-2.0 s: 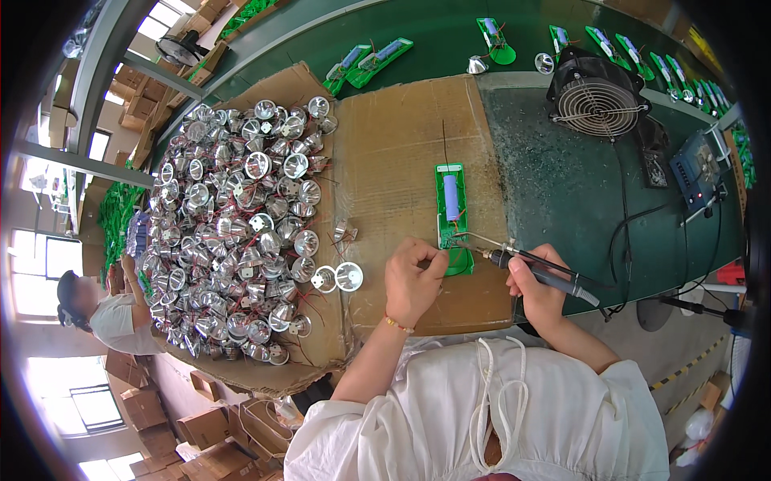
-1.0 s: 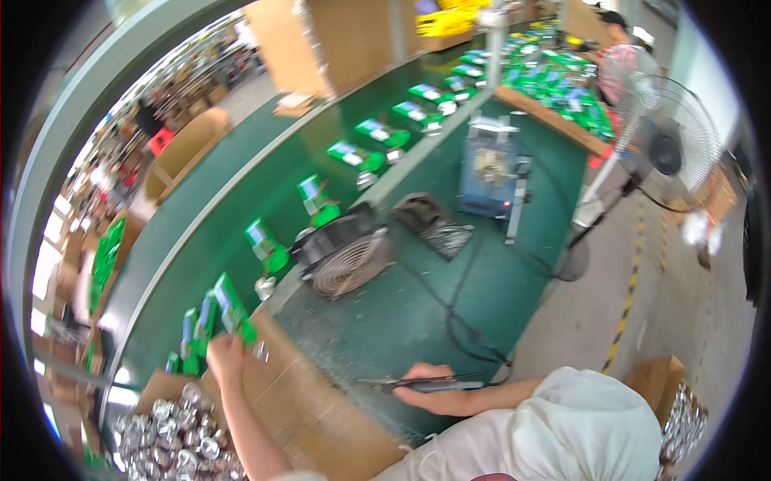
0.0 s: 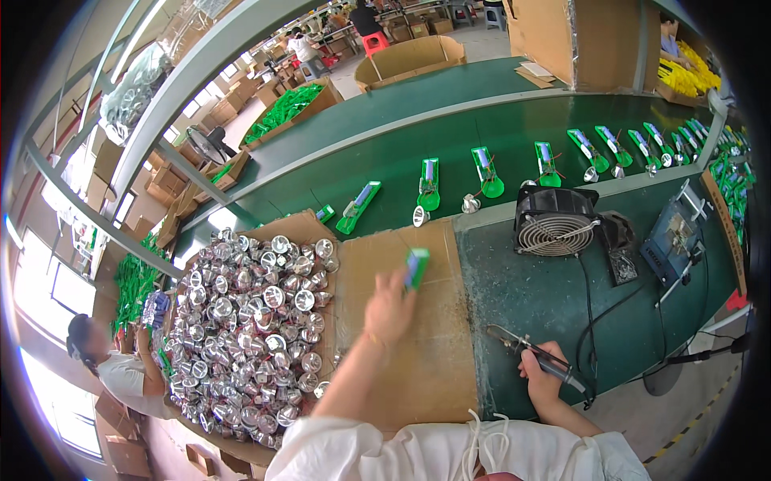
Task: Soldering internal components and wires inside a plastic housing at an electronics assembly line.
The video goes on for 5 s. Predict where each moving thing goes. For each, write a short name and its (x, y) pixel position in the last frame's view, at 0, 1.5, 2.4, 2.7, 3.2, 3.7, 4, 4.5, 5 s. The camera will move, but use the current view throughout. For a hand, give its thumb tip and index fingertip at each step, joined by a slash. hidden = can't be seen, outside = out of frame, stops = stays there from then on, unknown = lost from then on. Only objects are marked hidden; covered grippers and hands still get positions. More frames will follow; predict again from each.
soldering iron: (542, 360) (523, 382) (495, 404) (498, 408) (503, 407) (497, 400) (506, 398) (502, 399) (510, 393)
green housing with battery: (414, 272) (436, 358) stops
silver reflector cup: hidden (386, 334) (411, 417) (414, 415) stops
left hand: (411, 293)/(404, 268) (395, 335)/(385, 318) (417, 387)/(414, 386) (422, 387)/(416, 387) (423, 385)/(419, 387) (423, 383)/(417, 386) (422, 382)/(416, 387) (409, 380)/(408, 382) (414, 381)/(412, 382)
right hand: (525, 350)/(532, 353) (507, 376)/(515, 376) (475, 402)/(485, 398) (476, 403)/(486, 401) (480, 400)/(490, 398) (476, 393)/(485, 394) (486, 392)/(495, 390) (480, 397)/(490, 393) (488, 388)/(499, 385)

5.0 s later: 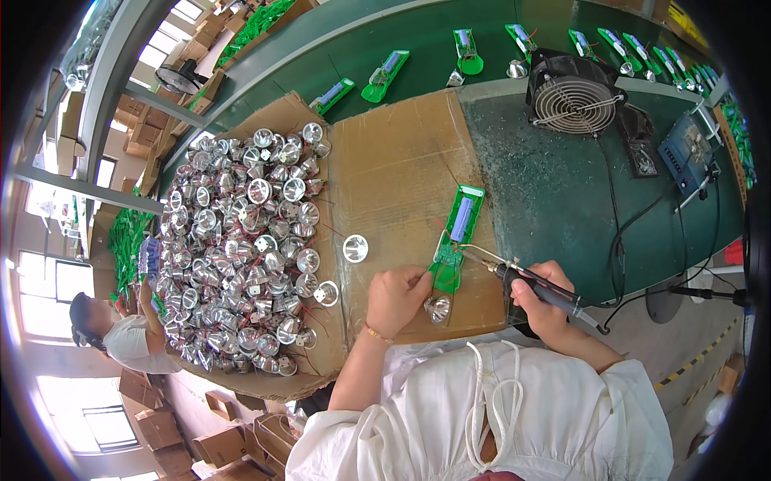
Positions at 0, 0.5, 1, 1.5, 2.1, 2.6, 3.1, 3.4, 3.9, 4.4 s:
soldering iron: (538, 287) (560, 264) (559, 261) (560, 254) (543, 283) (520, 287) (523, 286) (516, 278) (528, 279) (559, 262)
green housing with battery: (457, 238) (425, 64) (442, 60) stops
green housing with battery: (385, 76) (385, 76) (389, 93) (438, 227) stops
silver reflector cup: (437, 309) (427, 108) (431, 87) stops
silver reflector cup: (354, 249) (354, 249) (354, 249) (354, 249) (406, 288) (420, 306) (417, 305) (412, 303) (413, 303) (401, 90)
left hand: (430, 274)/(427, 277) (409, 94)/(408, 101) (392, 107)/(371, 89) (425, 270)/(394, 252) (410, 256)/(409, 256) (431, 265)/(425, 266) (430, 266)/(425, 268) (431, 263)/(421, 270) (432, 263)/(424, 274) (394, 243)/(396, 246)
right hand: (515, 281)/(526, 278) (533, 253)/(543, 252) (534, 250)/(544, 249) (541, 244)/(547, 242) (519, 275)/(528, 273) (491, 281)/(505, 279) (498, 279)/(509, 279) (490, 274)/(501, 273) (506, 270)/(514, 271) (542, 248)/(547, 249)

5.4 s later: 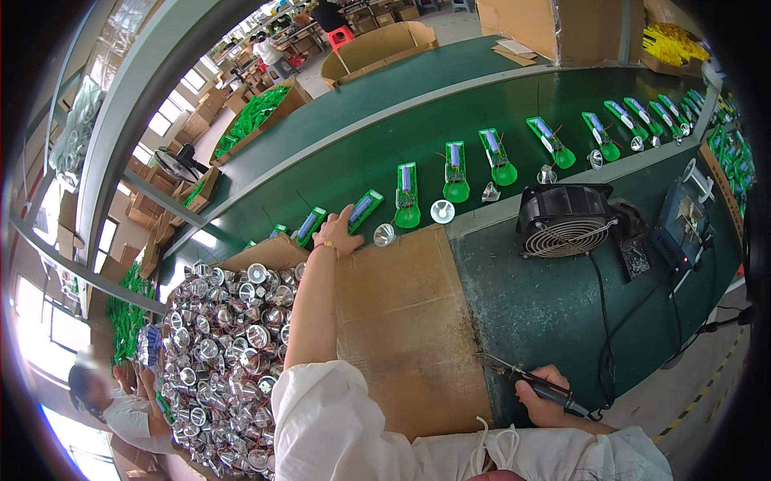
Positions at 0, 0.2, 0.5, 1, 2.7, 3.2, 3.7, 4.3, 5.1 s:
soldering iron: (542, 387) (543, 382) (540, 375) (546, 373) (552, 374) (551, 380) (508, 414) (508, 411) (501, 407)
green housing with battery: (361, 213) (357, 234) (398, 342) (415, 363) (395, 367) (408, 397) stops
silver reflector cup: (328, 425) (328, 425) (328, 425) hidden (396, 417) (410, 425) (422, 431) stops
left hand: (357, 238)/(349, 206) (356, 255)/(342, 222) (412, 362)/(384, 338) (358, 403)/(347, 391) (385, 384)/(380, 385) (421, 394)/(416, 392) (425, 396)/(421, 397) stops
right hand: (516, 383)/(528, 379) (514, 375)/(525, 373) (518, 368)/(525, 369) (518, 365)/(526, 364) (531, 363)/(537, 365) (527, 371)/(536, 368) (483, 412)/(494, 408) (485, 407)/(496, 405) (477, 402)/(487, 401)

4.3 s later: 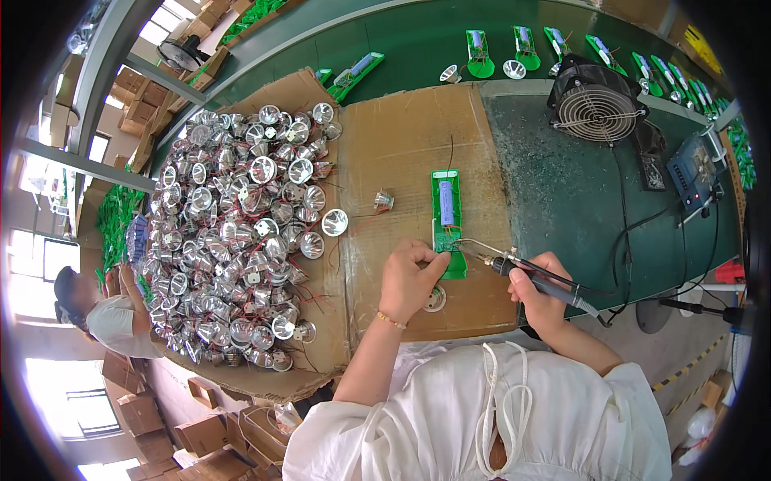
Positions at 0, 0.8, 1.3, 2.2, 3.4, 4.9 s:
soldering iron: (536, 279) (530, 273) (541, 277) (590, 258) (581, 270) (589, 250)
green housing with battery: (448, 224) (448, 224) (448, 224) (463, 217) (481, 37) (481, 37)
green housing with battery: (355, 75) (355, 75) (355, 75) (355, 75) (390, 65) (452, 219)
silver reflector cup: (434, 298) (433, 297) (433, 296) (448, 299) (478, 69) (478, 69)
left hand: (445, 257)/(437, 260) (444, 255)/(433, 265) (444, 255)/(432, 265) (429, 266)/(424, 271) (387, 83)/(377, 58) (387, 234)/(368, 221)
right hand: (514, 269)/(523, 270) (505, 263)/(514, 265) (517, 264)/(525, 267) (575, 240)/(579, 246) (557, 255)/(566, 255) (568, 231)/(573, 235)

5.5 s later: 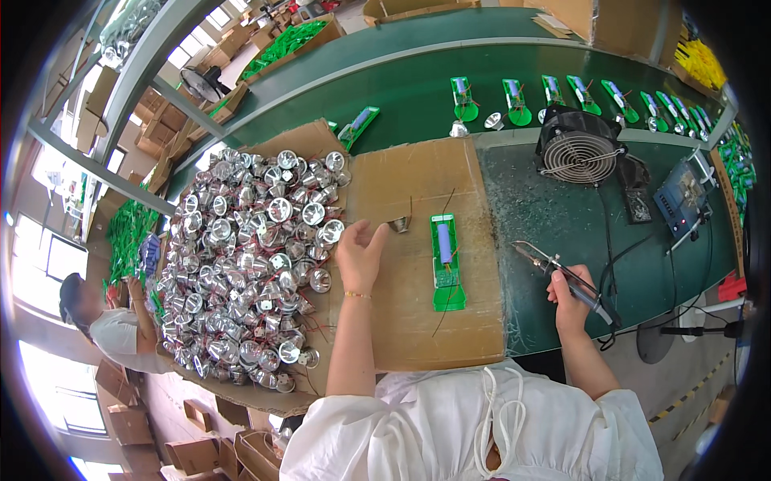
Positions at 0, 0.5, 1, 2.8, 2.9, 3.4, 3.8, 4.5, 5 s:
soldering iron: (576, 286) (570, 288) (528, 310) (523, 306) (527, 305) (562, 294) (554, 288) (554, 287) (553, 279)
green housing with battery: (447, 262) (447, 262) (447, 262) (447, 262) (447, 262) (447, 260) (441, 123) (467, 107) (467, 107)
green housing with battery: (357, 127) (357, 127) (357, 127) (357, 127) (357, 127) (357, 127) (357, 127) (429, 198) (433, 249)
silver reflector cup: (399, 225) hidden hidden (418, 300) (418, 299) (431, 318) (431, 158) (443, 129) (443, 129)
left hand: (383, 225)/(367, 223) (409, 211)/(403, 214) (434, 295)/(429, 296) (435, 291)/(430, 298) (435, 291)/(430, 298) (434, 291)/(426, 293) (426, 139)/(422, 141) (424, 229)/(412, 189) (352, 251)/(349, 239)
right hand: (558, 269)/(561, 273) (552, 274)/(557, 276) (502, 309)/(513, 303) (502, 297)/(510, 299) (504, 297)/(512, 299) (541, 280)/(548, 281) (533, 277)/(540, 279) (530, 273)/(538, 276) (530, 265)/(537, 269)

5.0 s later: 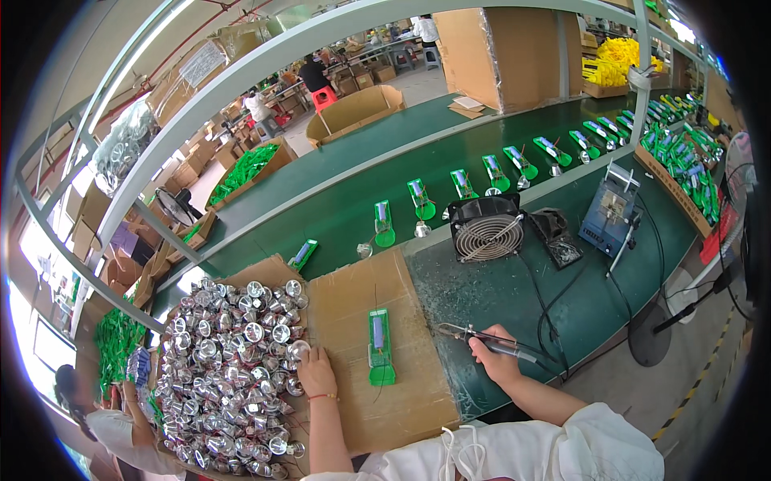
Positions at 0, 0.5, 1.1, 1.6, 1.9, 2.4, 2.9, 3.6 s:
soldering iron: (496, 344) (493, 345) (496, 349) (503, 342) (468, 374) (450, 366) (459, 362) (461, 369)
silver reflector cup: (299, 351) (326, 363) (349, 377) (371, 389) (372, 394) (371, 394) (372, 395) hidden
left hand: (323, 357)/(319, 347) (350, 365)/(350, 354) (342, 365)/(339, 368) (369, 365)/(367, 368) (378, 370)/(377, 372) stops
right hand: (472, 338)/(480, 340) (470, 340)/(478, 340) (470, 342)/(477, 342) (481, 337)/(488, 337) (446, 374)/(455, 367) (426, 366)/(436, 364) (439, 359)/(447, 358) (439, 367)/(447, 364)

